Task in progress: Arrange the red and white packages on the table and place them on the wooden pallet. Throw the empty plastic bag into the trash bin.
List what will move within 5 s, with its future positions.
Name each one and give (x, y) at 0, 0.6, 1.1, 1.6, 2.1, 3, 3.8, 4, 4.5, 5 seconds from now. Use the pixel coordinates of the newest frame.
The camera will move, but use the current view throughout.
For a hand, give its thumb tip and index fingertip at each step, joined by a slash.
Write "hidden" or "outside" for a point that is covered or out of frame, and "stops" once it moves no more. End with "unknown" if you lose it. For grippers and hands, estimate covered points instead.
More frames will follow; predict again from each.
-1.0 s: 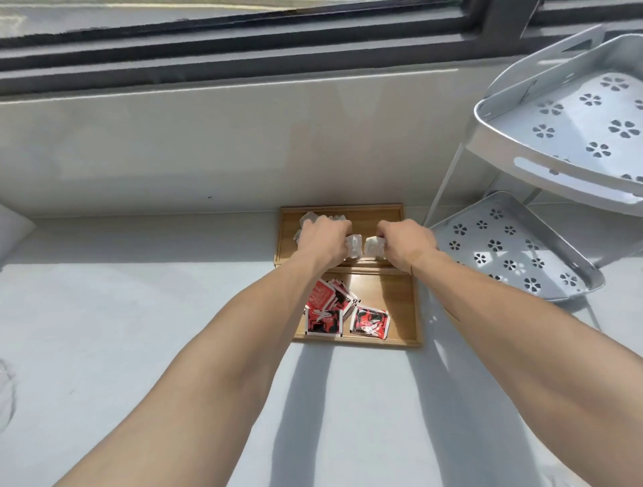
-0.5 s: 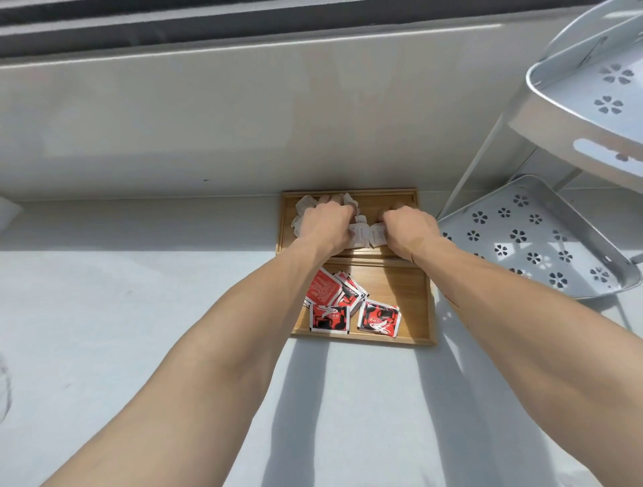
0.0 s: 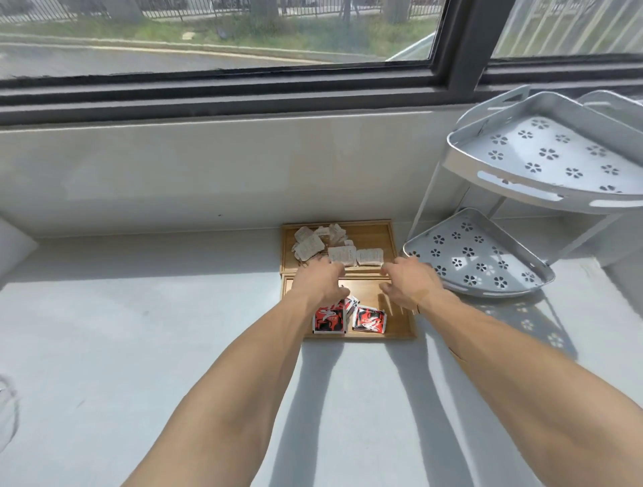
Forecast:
clear plastic bag: hidden outside outside outside (583, 484) outside outside outside outside outside
left hand: (348, 292)/(341, 276) (365, 417)/(360, 401) outside/(482, 457) outside outside outside outside outside outside outside
right hand: (381, 284)/(384, 274) (433, 425)/(432, 408) outside outside outside outside outside outside outside outside

